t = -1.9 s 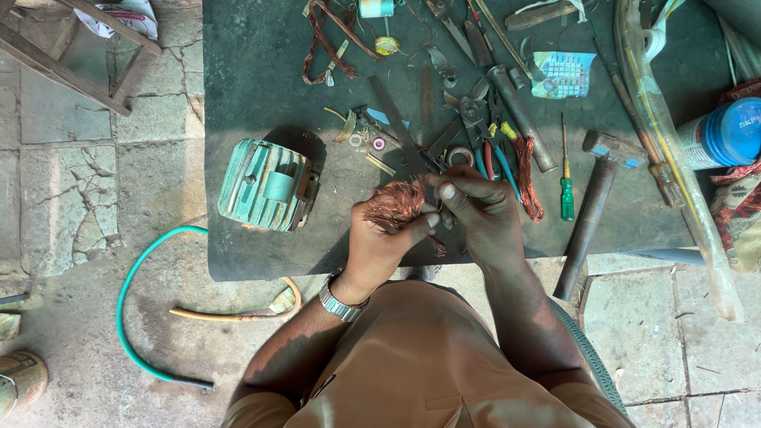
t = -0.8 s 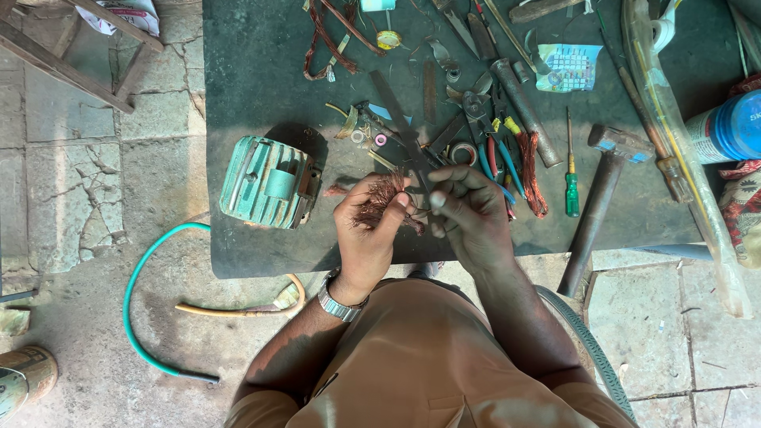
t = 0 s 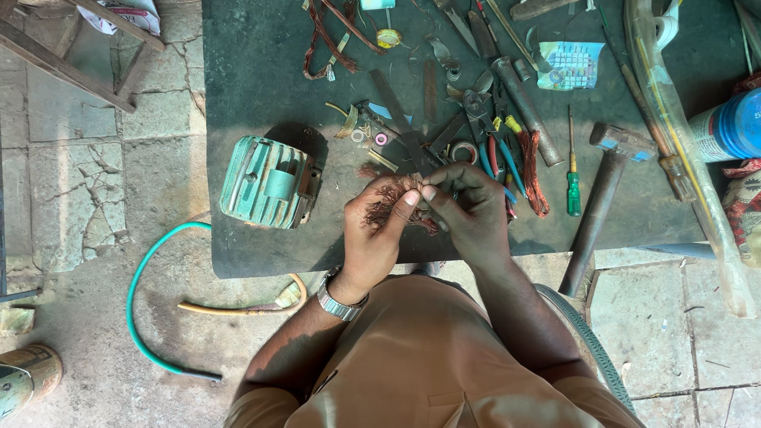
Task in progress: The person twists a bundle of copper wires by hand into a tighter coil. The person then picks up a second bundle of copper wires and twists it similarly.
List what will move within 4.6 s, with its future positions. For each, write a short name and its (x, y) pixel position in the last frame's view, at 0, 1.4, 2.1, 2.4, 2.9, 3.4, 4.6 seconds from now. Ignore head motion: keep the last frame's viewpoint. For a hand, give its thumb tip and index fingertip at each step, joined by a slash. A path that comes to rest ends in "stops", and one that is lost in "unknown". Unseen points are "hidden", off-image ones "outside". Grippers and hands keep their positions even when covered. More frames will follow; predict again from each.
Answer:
frayed copper wire bundle: (390, 202) (381, 199) (388, 202) (394, 207) (411, 214) (417, 212) (361, 198)
left hand: (414, 195)/(418, 188) (400, 186)/(399, 183) (413, 195)/(412, 189) (417, 197)/(415, 192) (428, 201)/(428, 196) (436, 195)/(433, 189) (383, 189)/(382, 178)
right hand: (428, 190)/(428, 185) (429, 203)/(443, 194) (427, 187)/(425, 185) (434, 187)/(431, 187) (458, 190)/(450, 188) (472, 191)/(472, 185) (397, 188)/(401, 165)

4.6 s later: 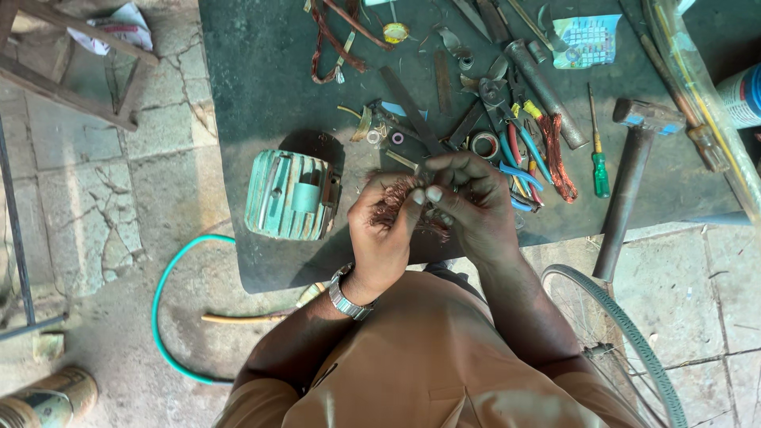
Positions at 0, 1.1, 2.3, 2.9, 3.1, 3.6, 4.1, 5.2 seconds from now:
frayed copper wire bundle: (395, 204) (385, 204) (439, 222) (438, 231) (438, 229) (438, 227) (446, 227) (445, 226)
left hand: (417, 194)/(415, 183) (406, 196)/(398, 184) (458, 209)/(451, 203) (463, 218)/(452, 206) (461, 217)/(449, 206) (456, 215)/(448, 204) (472, 220)/(464, 207) (462, 215)/(459, 201)
right hand: (431, 191)/(433, 167) (434, 195)/(429, 188) (487, 203)/(480, 201) (475, 216)/(473, 202) (479, 213)/(476, 207) (482, 216)/(486, 216) (477, 204)/(471, 196) (480, 211)/(477, 202)

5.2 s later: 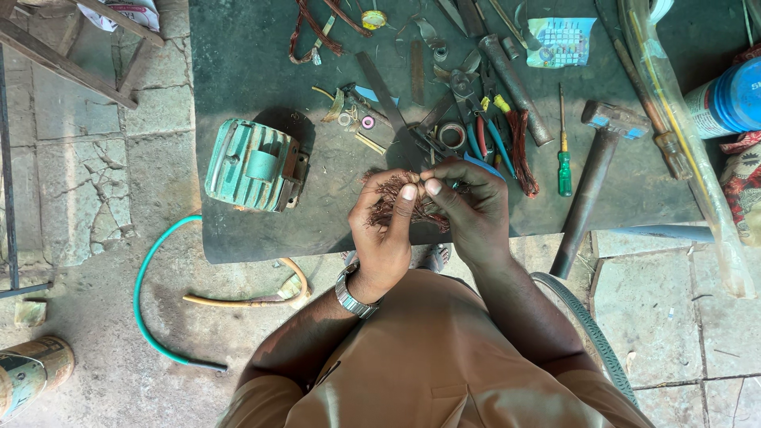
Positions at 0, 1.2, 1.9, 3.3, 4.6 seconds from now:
left hand: (410, 189)/(409, 176) (412, 186)/(414, 175) (427, 194)/(424, 186) (428, 195)/(424, 184) (414, 186)/(415, 178)
right hand: (429, 186)/(427, 178) (443, 175)/(441, 175) (433, 187)/(432, 177) (439, 178)/(435, 177) (430, 185)/(433, 159)

